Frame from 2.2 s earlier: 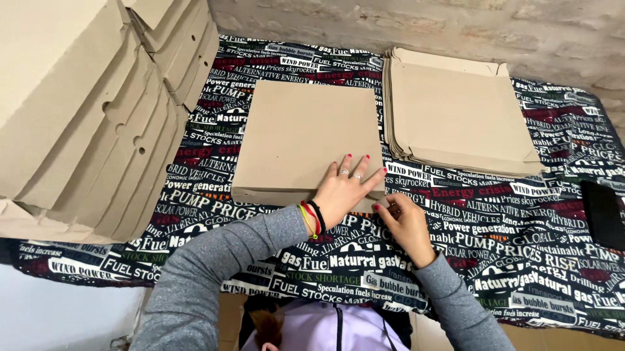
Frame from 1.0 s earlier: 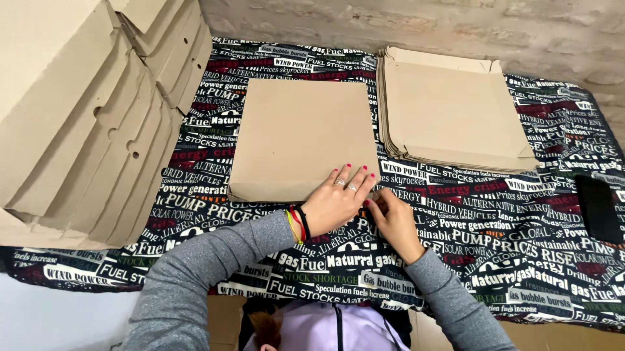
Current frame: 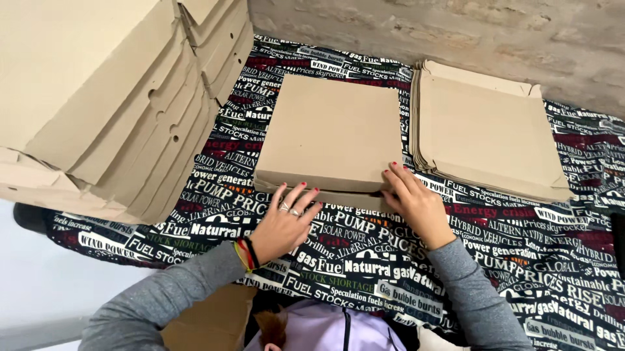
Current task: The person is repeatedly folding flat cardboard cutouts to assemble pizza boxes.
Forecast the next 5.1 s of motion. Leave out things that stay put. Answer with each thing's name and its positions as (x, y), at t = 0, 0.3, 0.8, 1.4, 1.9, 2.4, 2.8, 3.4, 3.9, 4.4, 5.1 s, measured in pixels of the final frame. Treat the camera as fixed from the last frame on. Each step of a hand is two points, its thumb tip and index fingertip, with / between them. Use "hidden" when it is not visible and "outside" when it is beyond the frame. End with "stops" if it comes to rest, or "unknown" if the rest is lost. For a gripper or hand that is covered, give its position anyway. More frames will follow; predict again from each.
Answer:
cardboard pizza box: (332, 135) (331, 134) (327, 124) (342, 140) (344, 138) stops
left hand: (307, 225)/(320, 206) (310, 232)/(325, 215) (323, 233)/(330, 211) (323, 224)/(326, 203) (321, 228)/(324, 204) (351, 207)/(379, 191) (391, 198)/(410, 190) (394, 201)/(412, 190) (390, 201)/(407, 193) (318, 203)/(330, 170) (282, 178)/(295, 153)
right hand: (384, 191)/(384, 173) (388, 187)/(367, 155) (386, 182)/(375, 150) (398, 199)/(382, 181) (407, 206)/(388, 186) (411, 211)/(413, 198) (406, 213)/(405, 203) (396, 207)/(397, 207) (393, 207)/(394, 207) (395, 210)/(404, 179) (390, 205)/(390, 193)

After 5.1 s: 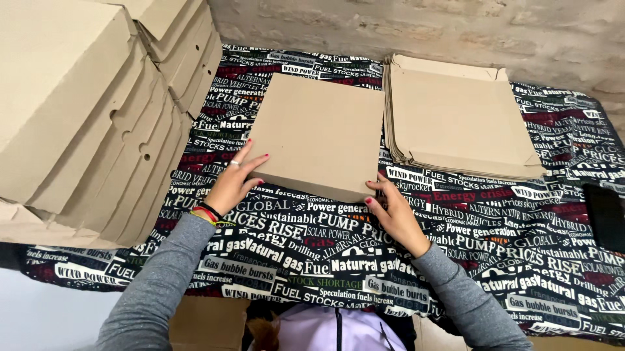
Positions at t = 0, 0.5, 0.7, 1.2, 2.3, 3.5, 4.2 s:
cardboard pizza box: (317, 135) (328, 139) (328, 131) (288, 99) outside (6, 56) (6, 56)
left hand: (261, 182)/(271, 156) (272, 179)/(256, 151) (278, 180)/(247, 134) (237, 217)/(205, 194) (2, 172)/outside (93, 171)/(49, 147) (330, 187)/(337, 187)
right hand: (368, 197)/(368, 185) (389, 181)/(389, 168) (392, 181)/(402, 152) (411, 212)/(422, 152) (388, 228)/(397, 186) (402, 201)/(395, 187) (403, 147)/(403, 146)

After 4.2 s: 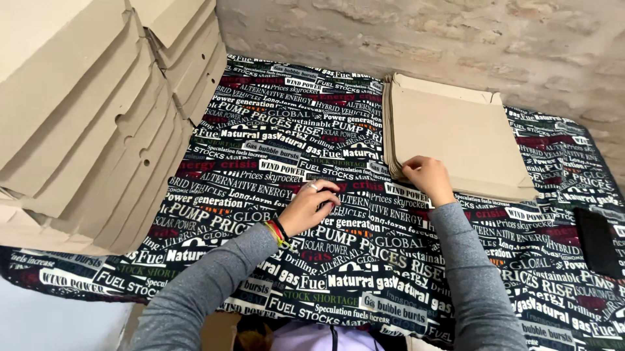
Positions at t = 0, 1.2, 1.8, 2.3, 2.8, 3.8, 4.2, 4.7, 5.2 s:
cardboard box cutout: (457, 135) (362, 211) (349, 232) (350, 207) (330, 233) (331, 236) (325, 238) (341, 202) (326, 233)
left hand: (331, 204)/(338, 205) (298, 182)/(300, 158) (307, 180)/(310, 160) (279, 153)/(273, 142) (278, 155)/(280, 147) (277, 154)/(280, 148) (282, 156)/(280, 143) (266, 166)/(267, 153) (278, 160)/(276, 149)
right hand: (403, 168)/(403, 166) (327, 283)/(325, 276) (379, 155)/(380, 150) (417, 176)/(423, 176) (412, 152)/(410, 145) (404, 158)/(399, 155) (388, 165)/(387, 161) (438, 214)/(438, 210) (401, 172)/(405, 161)

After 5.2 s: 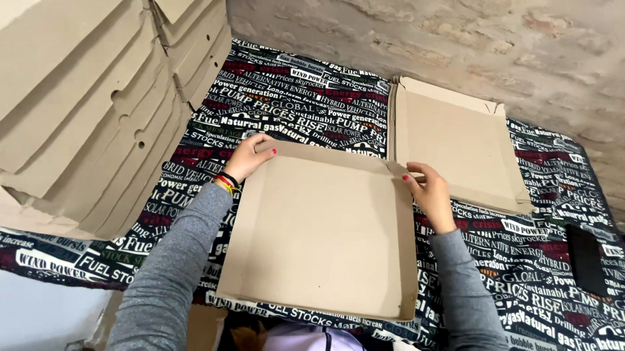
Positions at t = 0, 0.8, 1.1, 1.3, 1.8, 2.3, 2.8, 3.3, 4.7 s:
cardboard box cutout: (324, 230) (323, 234) (321, 234) (317, 234) (315, 240) (338, 202) (314, 233) (312, 233) (337, 187)
left hand: (279, 151)/(278, 140) (277, 150)/(278, 143) (277, 149)/(278, 142) (277, 149)/(278, 142) (282, 149)/(282, 134) (267, 145)/(266, 133) (274, 152)/(276, 143) (274, 155)/(275, 148) (272, 157)/(275, 142)
right hand: (403, 175)/(408, 164) (412, 174)/(412, 169) (404, 171)/(400, 166) (397, 170)/(394, 166) (386, 181)/(385, 176) (425, 227)/(425, 222) (389, 171)/(394, 159) (389, 170)/(388, 166) (427, 177)/(426, 177)

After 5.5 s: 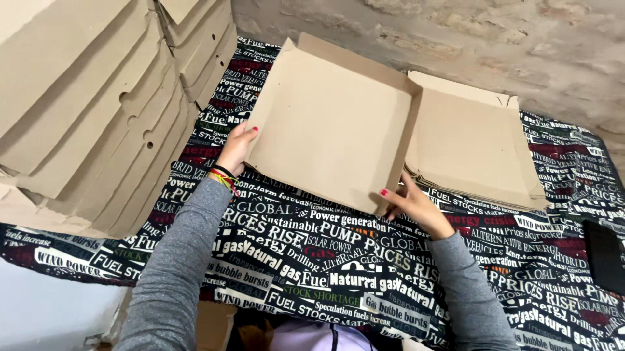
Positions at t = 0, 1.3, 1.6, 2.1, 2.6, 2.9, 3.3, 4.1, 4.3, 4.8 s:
cardboard box cutout: (332, 125) (315, 96) (316, 94) (316, 94) (316, 94) (316, 93) (311, 85) stops
cardboard box cutout: (471, 139) (471, 139) (471, 139) (468, 137) (468, 137) (469, 137) (472, 133) (375, 226) (358, 225) (351, 230)
left hand: (259, 128)/(258, 118) (304, 145)/(313, 142) (306, 149)/(319, 140) (307, 148)/(319, 140) (307, 149)/(319, 140) (306, 149)/(318, 139) (323, 165)/(329, 159) (315, 156)/(319, 135) (302, 150)/(310, 130) (300, 148)/(311, 133)
right hand: (381, 191)/(391, 171) (424, 181)/(422, 175) (426, 180)/(423, 172) (424, 181)/(423, 171) (427, 178)/(424, 173) (430, 177)/(428, 173) (458, 162)/(455, 160) (358, 295)/(350, 285) (445, 183)/(449, 168) (432, 170)/(431, 162)

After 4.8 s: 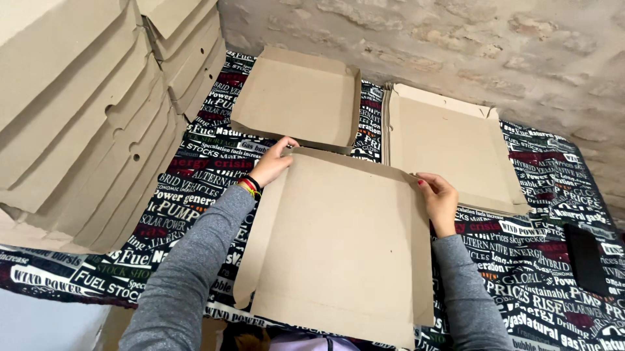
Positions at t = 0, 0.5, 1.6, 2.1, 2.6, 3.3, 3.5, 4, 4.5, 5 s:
cardboard box cutout: (342, 242) (337, 240) (328, 233) (330, 241) (327, 242) (325, 249) (346, 238) (323, 250) (326, 250) (317, 253)
left hand: (290, 161)/(300, 145) (293, 161)/(302, 143) (278, 165)/(274, 143) (283, 165)/(286, 153) (282, 162)/(286, 152) (283, 167)/(285, 155) (284, 173)/(288, 152) (279, 173)/(289, 163) stops
right hand: (419, 180)/(418, 173) (409, 185)/(407, 169) (415, 296)/(410, 298) (411, 178)/(410, 175) (406, 176)/(403, 172) (402, 191)/(400, 187) (432, 205)/(431, 201) (412, 279)/(413, 290) (398, 179)/(399, 174) (385, 180)/(381, 177)

